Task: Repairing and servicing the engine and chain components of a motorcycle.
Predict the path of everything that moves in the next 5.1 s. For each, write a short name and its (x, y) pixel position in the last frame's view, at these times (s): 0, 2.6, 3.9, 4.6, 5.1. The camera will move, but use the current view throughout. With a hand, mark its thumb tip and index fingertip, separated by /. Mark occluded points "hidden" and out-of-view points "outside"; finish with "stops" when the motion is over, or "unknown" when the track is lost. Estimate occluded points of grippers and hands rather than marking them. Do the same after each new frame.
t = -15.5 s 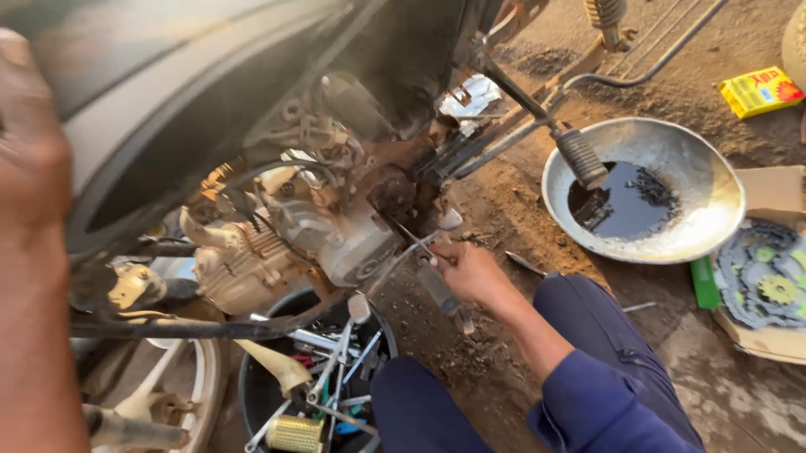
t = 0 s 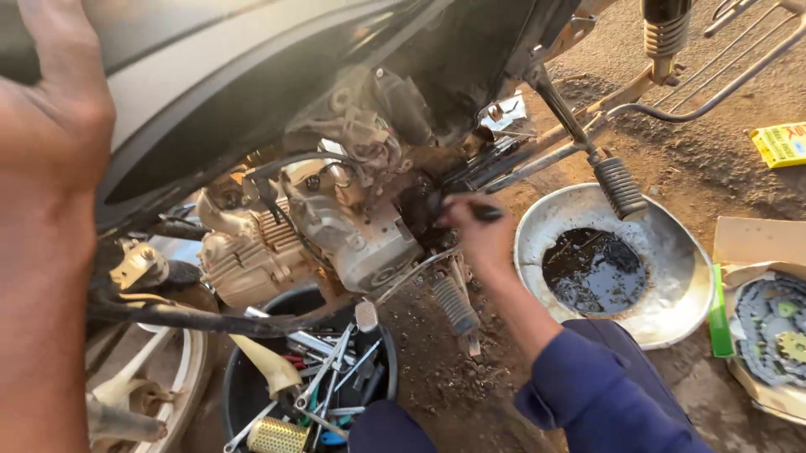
paintbrush with dark handle: (463, 209) (609, 259) (412, 199) (429, 194) (435, 195)
right hand: (452, 203)/(447, 201) (600, 259)/(599, 251) (417, 214)/(408, 199) (421, 198)/(414, 194) (436, 192)/(428, 187)

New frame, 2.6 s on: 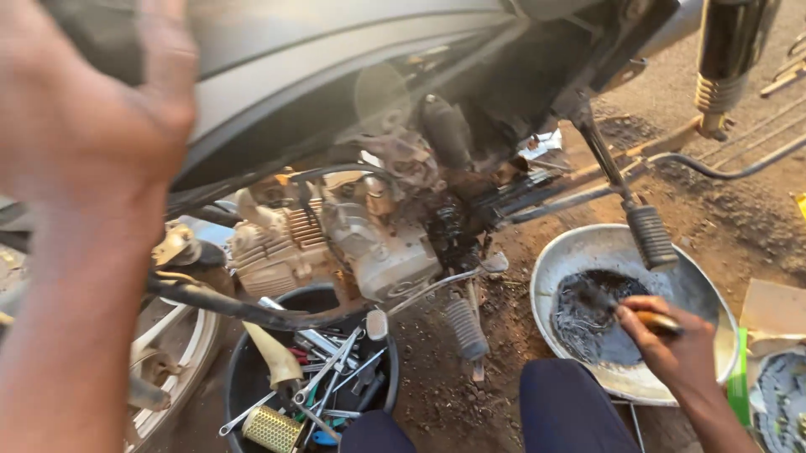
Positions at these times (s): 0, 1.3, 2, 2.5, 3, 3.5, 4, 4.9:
paintbrush with dark handle: (627, 313) (436, 227) (453, 224) (459, 225) (486, 202) (476, 270) (453, 252) (462, 246)
right hand: (618, 312)/(618, 304) (438, 242)/(432, 226) (444, 226)/(438, 222) (460, 222)/(453, 216) (477, 211)/(471, 205) (469, 265)/(468, 263) (446, 259)/(448, 246) (452, 262)/(449, 251)

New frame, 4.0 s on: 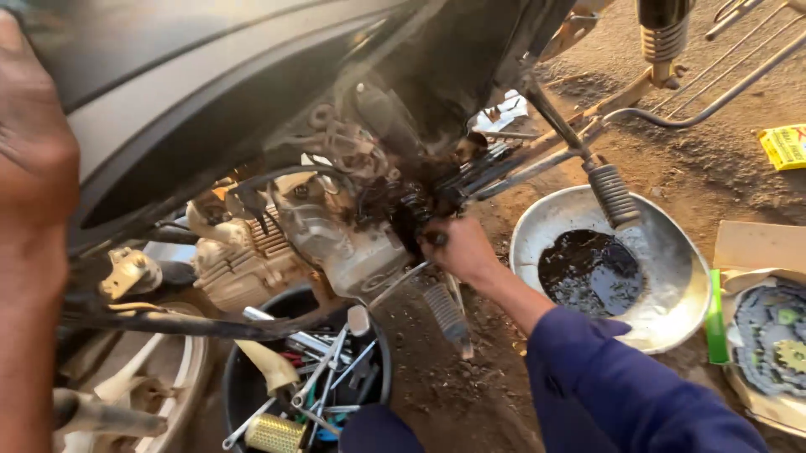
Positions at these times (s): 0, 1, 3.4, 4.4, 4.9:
paintbrush with dark handle: (431, 233) (439, 226) (553, 266) (434, 248) (437, 246)
left hand: (33, 107)/(32, 98) (48, 109)/(21, 103) (67, 131)/(25, 123) (46, 110)/outside (79, 132)/(26, 119)
right hand: (425, 241)/(424, 228) (432, 243)/(427, 233) (579, 272)/(574, 260) (439, 263)/(434, 247) (444, 257)/(446, 250)

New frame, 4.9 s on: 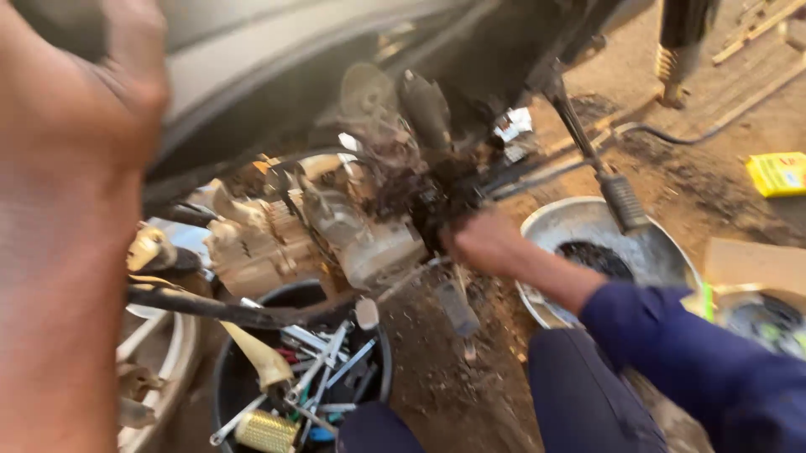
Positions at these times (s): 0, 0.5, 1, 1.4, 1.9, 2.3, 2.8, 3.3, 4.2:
paintbrush with dark handle: (446, 230) (455, 222) (459, 215) (474, 215) (464, 209) (461, 212) (443, 200) (475, 177) (514, 158)
left hand: (112, 52)/(53, 30) (127, 24)/(62, 5) (91, 25)/outside (88, 36)/(27, 1) (80, 4)/(20, 9) (93, 51)/(75, 67) (87, 32)/(77, 70) (51, 33)/(32, 61) (72, 26)/(45, 30)
right hand: (452, 241)/(454, 235) (457, 234)/(463, 231) (455, 235)/(461, 225) (472, 232)/(468, 215) (458, 212)/(461, 196) (462, 225)/(464, 212) (439, 212)/(440, 199) (471, 193)/(468, 184) (507, 169)/(506, 166)

